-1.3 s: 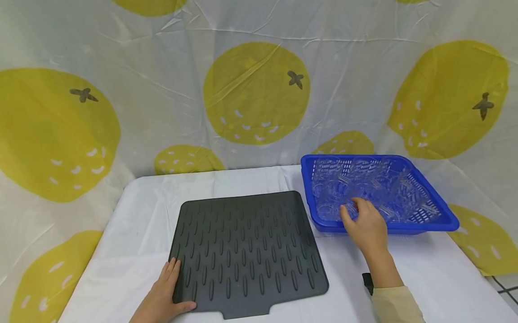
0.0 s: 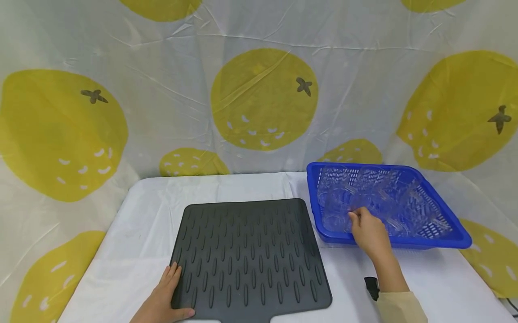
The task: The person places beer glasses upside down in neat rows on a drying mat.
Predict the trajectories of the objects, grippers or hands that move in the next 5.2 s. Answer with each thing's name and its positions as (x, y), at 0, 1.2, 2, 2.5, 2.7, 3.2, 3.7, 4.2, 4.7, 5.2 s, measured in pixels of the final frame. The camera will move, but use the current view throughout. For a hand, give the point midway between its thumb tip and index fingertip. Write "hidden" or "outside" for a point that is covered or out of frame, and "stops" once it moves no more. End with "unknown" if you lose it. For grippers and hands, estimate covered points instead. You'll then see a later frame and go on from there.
clear beer mug: (336, 208) (339, 201) (331, 201) (316, 207) (309, 208) (293, 211) (279, 216) (268, 221) (262, 225) (260, 227)
right hand: (358, 214) (369, 202) (363, 203) (348, 212) (341, 213) (323, 215) (309, 218) (298, 224) (290, 228) (287, 229)

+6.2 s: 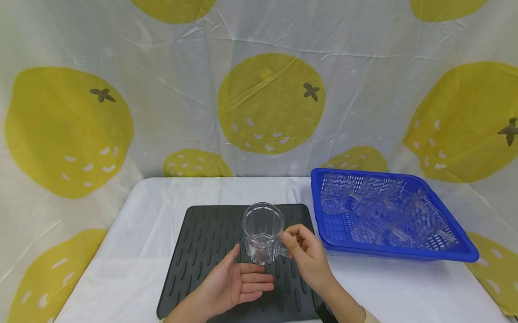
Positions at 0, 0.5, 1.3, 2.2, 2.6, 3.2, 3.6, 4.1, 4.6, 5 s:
clear beer mug: (263, 234) (251, 251) (247, 274) (253, 280) (255, 278) (254, 264) (253, 262) (247, 255) (229, 241) (213, 224)
left hand: (257, 260) (257, 245) (260, 248) (255, 247) (255, 252) (258, 254) (257, 253) (248, 248) (231, 232) (215, 216)
right hand: (290, 239) (280, 260) (280, 286) (285, 272) (293, 252) (288, 239) (280, 242) (272, 245) (253, 234) (234, 220)

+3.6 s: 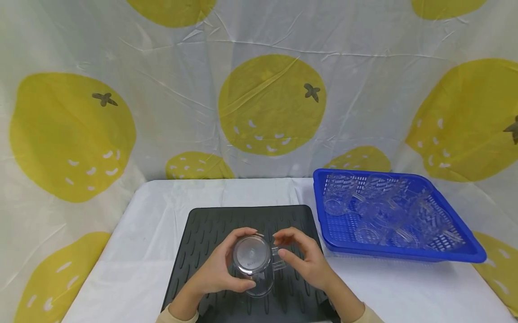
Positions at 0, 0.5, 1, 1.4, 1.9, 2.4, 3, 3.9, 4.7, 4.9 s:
clear beer mug: (255, 265) (249, 258) (232, 244) (215, 226) (203, 209) (201, 208) stops
left hand: (259, 256) (250, 250) (233, 235) (217, 218) (204, 201) (202, 199) (200, 199) (191, 195) (178, 227) (182, 235)
right hand: (283, 245) (274, 247) (255, 236) (236, 222) (222, 205) (219, 203) (218, 203) (230, 202) (252, 207) (259, 211)

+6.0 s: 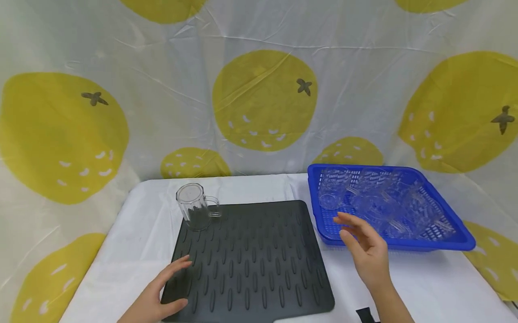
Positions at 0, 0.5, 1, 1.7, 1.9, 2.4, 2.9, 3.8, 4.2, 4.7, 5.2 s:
clear beer mug: (369, 214) (369, 214) (369, 214) (369, 214) (369, 214) (368, 215) (369, 212) (372, 208) (371, 204) (370, 199) (365, 198)
left hand: (194, 279) (194, 286) (196, 289) (199, 296) stops
right hand: (349, 224) (413, 216) (410, 218) (397, 222) (397, 222) (396, 225) (395, 219) (401, 209) (401, 206) (401, 202) (397, 204)

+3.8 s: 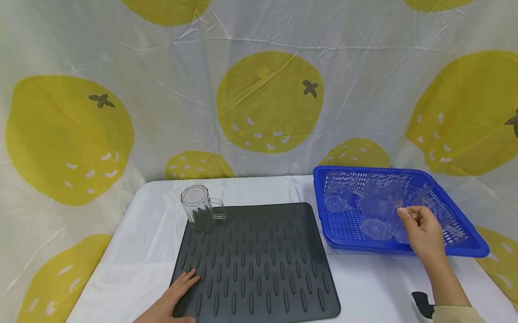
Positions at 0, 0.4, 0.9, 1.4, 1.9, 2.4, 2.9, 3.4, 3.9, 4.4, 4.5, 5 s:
clear beer mug: (380, 212) (379, 207) (378, 202) (373, 202) (354, 213) (334, 228) (306, 240) (288, 246) (273, 254) (262, 256) stops
left hand: (203, 296) (203, 297) (203, 298) (203, 297) (203, 297) (203, 297) (202, 296) (203, 295) (203, 296) (203, 296) (204, 296) (235, 273)
right hand: (410, 213) (410, 210) (411, 206) (406, 208) (391, 219) (369, 236) (339, 247) (321, 251) (305, 258) (293, 259) stops

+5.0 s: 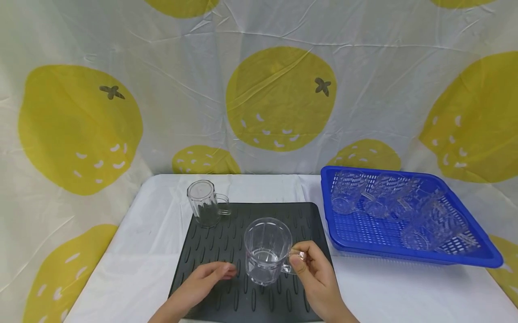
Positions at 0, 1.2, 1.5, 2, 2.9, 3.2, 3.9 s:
clear beer mug: (266, 252) (256, 275) (258, 283) (262, 284) (264, 277) (265, 274) (266, 271)
left hand: (238, 270) (266, 265) (271, 265) (273, 260) (266, 250) (270, 259) (271, 264)
right hand: (297, 258) (290, 279) (290, 289) (293, 291) (304, 256) (300, 254) (294, 259)

